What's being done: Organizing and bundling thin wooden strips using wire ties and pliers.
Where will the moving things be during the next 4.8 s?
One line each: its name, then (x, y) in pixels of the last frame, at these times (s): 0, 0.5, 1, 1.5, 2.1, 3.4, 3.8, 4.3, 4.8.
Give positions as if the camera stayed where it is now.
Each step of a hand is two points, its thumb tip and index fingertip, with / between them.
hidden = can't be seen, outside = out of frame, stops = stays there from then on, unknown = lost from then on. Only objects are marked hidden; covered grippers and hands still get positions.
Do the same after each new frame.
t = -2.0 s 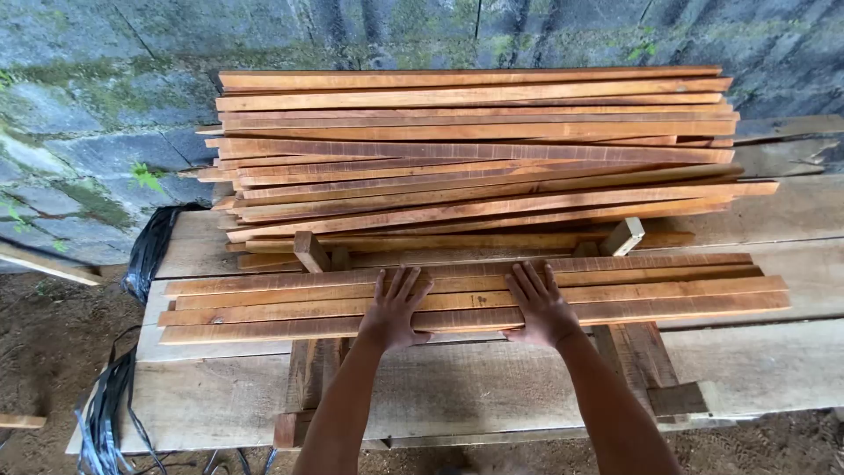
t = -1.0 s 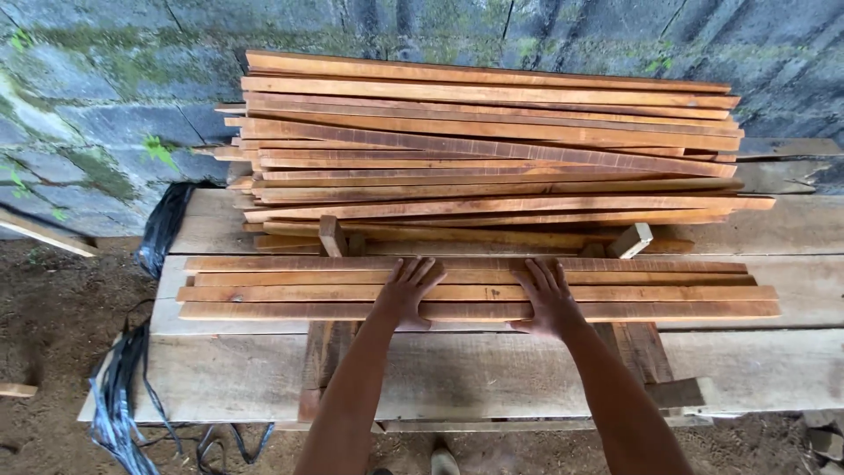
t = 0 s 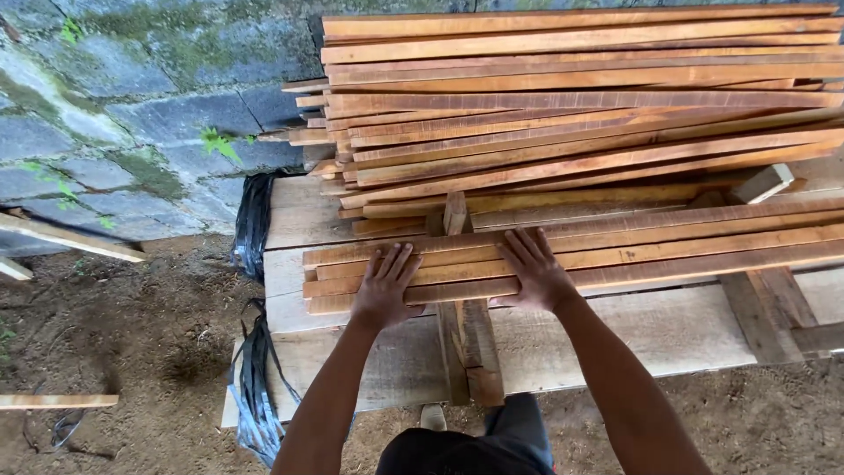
pair of thin wooden strips: (617, 274) (610, 279) (614, 281) (620, 281) (619, 286) (616, 297) (620, 290) stops
left hand: (422, 306)/(421, 257) (422, 309)/(420, 258) (418, 310)/(417, 259) (420, 301)/(421, 255) (336, 331)/(295, 306) (347, 332)/(324, 300) (321, 332)/(295, 298) (315, 327)/(302, 284) (326, 333)/(314, 289)
right hand: (491, 299)/(494, 245) (494, 306)/(494, 248) (492, 286)/(487, 237) (421, 279)/(420, 275) (428, 300)/(421, 281) (432, 304)/(427, 285) (403, 290)/(408, 273) (387, 291)/(387, 269) (405, 288)/(404, 271)

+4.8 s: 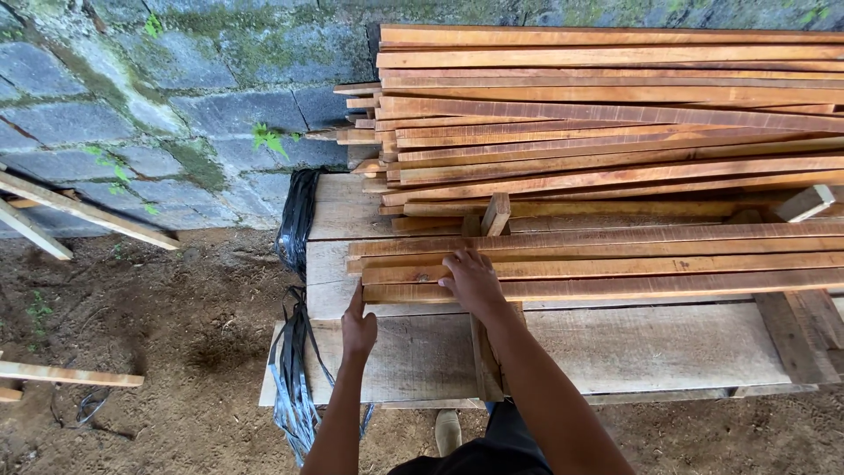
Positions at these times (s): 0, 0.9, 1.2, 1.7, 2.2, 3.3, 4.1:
pair of thin wooden strips: (661, 249) (664, 250) (667, 249) (682, 254) (678, 247) (665, 246) (665, 246)
left hand: (370, 319)/(360, 277) (349, 308)/(330, 271) (353, 303)/(344, 266) (353, 307)/(353, 267) (358, 313)/(364, 267) (371, 291)/(353, 247) (377, 284)/(363, 249)
right hand: (445, 282)/(445, 266) (443, 279)/(442, 273) (434, 269)/(435, 252) (438, 267)/(436, 252) (452, 264)/(449, 250) (429, 255)/(425, 233) (438, 252)/(439, 235)

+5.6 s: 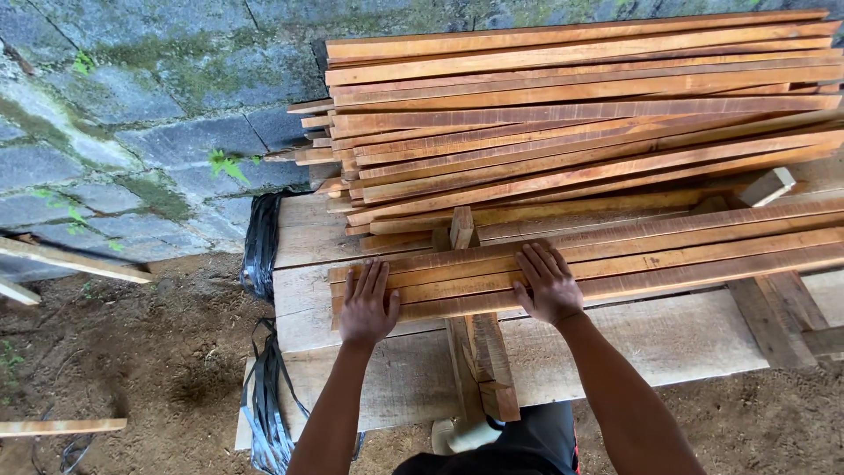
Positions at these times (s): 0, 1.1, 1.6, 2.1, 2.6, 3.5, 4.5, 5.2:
pair of thin wooden strips: (646, 281) (646, 281) (646, 281) (646, 281) (652, 274) (641, 284) (643, 301) (623, 307)
left hand: (394, 291)/(386, 264) (541, 320)/(498, 252) (519, 304)/(519, 252) (521, 304)/(519, 256) (551, 291)/(542, 283) (547, 304)/(543, 290) (546, 329)/(553, 309) (527, 338)/(525, 321)
right hand: (513, 281)/(516, 252) (653, 296)/(641, 241) (677, 276)/(682, 232) (684, 281)/(686, 237) (732, 257)/(748, 259) (768, 265)/(746, 263) (719, 303)/(730, 280) (710, 310)/(699, 291)

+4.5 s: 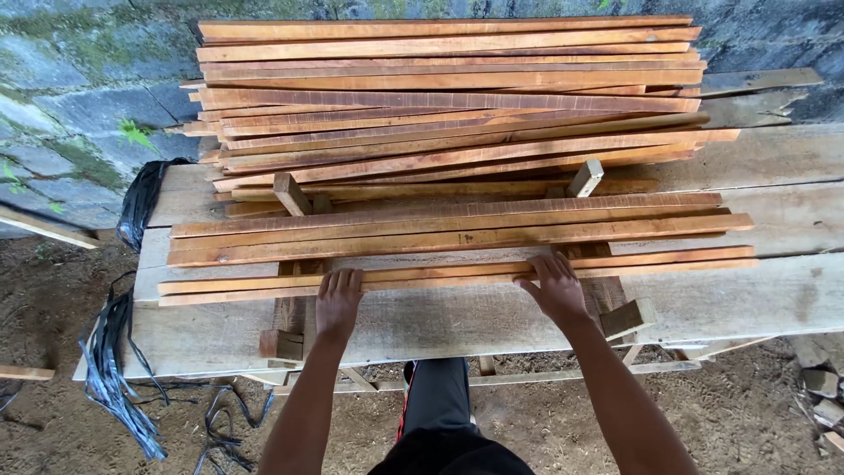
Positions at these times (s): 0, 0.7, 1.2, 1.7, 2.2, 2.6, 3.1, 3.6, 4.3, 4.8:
pair of thin wooden strips: (458, 276) (457, 283) (459, 308) stops
pair of thin wooden strips: (459, 240) (459, 240) (459, 240) (459, 240) (459, 240) (459, 240) (459, 229) (461, 235) (455, 251) (450, 259)
left hand: (360, 295)/(358, 274) (348, 303)/(348, 287) (354, 328)/(351, 311) (414, 317)/(405, 305) (346, 290)/(333, 306) (370, 284)/(360, 287) (364, 239)/(363, 225) (368, 248)/(365, 233) (367, 269)/(364, 244) (362, 270)/(361, 255)
right hand: (518, 281)/(529, 259) (530, 291)/(527, 273) (533, 316)/(531, 302) (484, 321)/(481, 298) (543, 284)/(557, 289) (533, 268)/(540, 283) (566, 207)/(545, 225) (575, 221)/(554, 221) (527, 226)/(545, 216) (505, 269)/(515, 246)

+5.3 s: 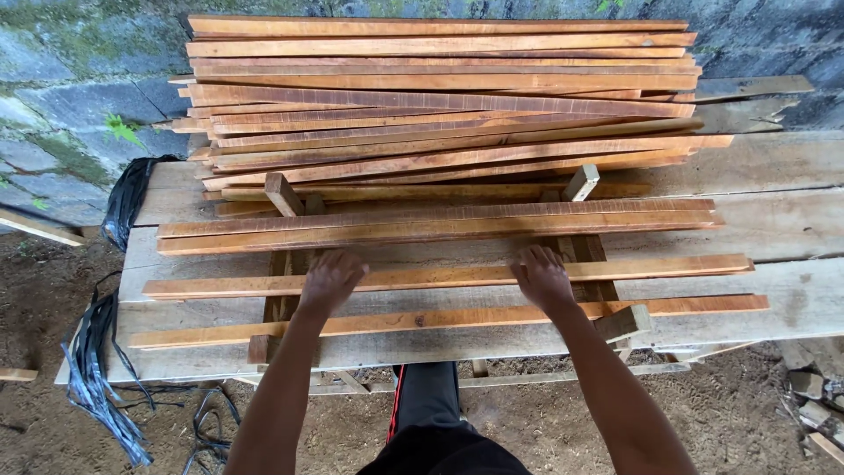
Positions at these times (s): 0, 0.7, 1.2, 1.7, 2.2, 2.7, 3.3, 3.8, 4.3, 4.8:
pair of thin wooden strips: (450, 276) (450, 299) stops
pair of thin wooden strips: (442, 230) (442, 230) (442, 230) (442, 230) (437, 222) (442, 232) (442, 243) (441, 246) (445, 260) (444, 283)
left hand: (366, 269)/(355, 263) (362, 298)/(353, 302) (362, 298)/(352, 304) (347, 282)/(341, 303) (359, 229)/(356, 217) (361, 240)/(359, 229) (359, 256)/(358, 244) (350, 264)/(357, 240) (358, 254)/(351, 255) (348, 278)/(343, 286)
right hand: (512, 263)/(520, 259) (512, 289)/(519, 292) (516, 292)/(527, 292) (513, 274)/(528, 290) (546, 207)/(530, 215) (557, 220)/(537, 221) (554, 237)/(540, 242) (493, 254)/(500, 233) (504, 250)/(516, 247) (511, 273)/(519, 277)

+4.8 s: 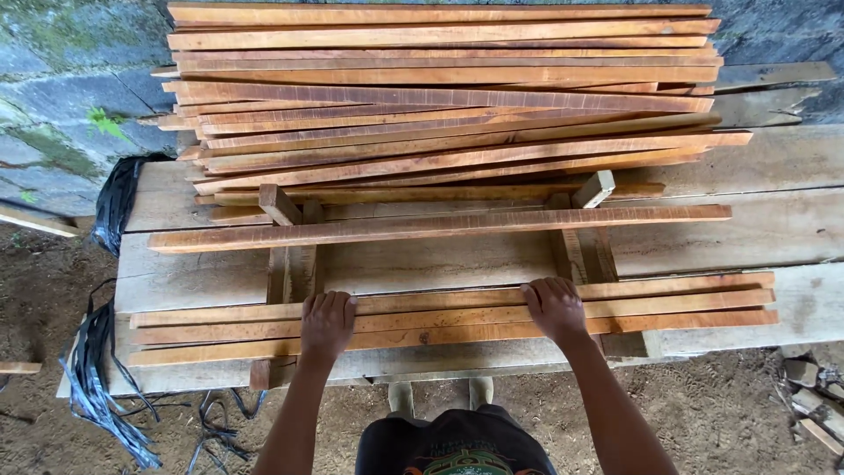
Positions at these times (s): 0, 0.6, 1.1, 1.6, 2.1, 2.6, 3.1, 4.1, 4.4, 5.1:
pair of thin wooden strips: (443, 226) (443, 226) (441, 225) (447, 236) (446, 244) (451, 262) (452, 271) (448, 282) stops
left hand: (354, 298)/(349, 304) (354, 289)/(346, 304) (365, 226)/(364, 211) (370, 244)/(368, 232) (366, 262)/(363, 239) (377, 285)/(365, 268) (364, 272)/(353, 273) (381, 283)/(376, 285) (343, 280)/(340, 289) (350, 281)/(347, 285)
right hand: (523, 289)/(531, 293) (525, 281)/(541, 297) (551, 208)/(534, 231) (571, 227)/(550, 225) (506, 236)/(524, 226) (499, 268)/(515, 253) (507, 265)/(524, 269) (450, 281)/(462, 282) (487, 273)/(497, 275) (486, 270)/(495, 277)

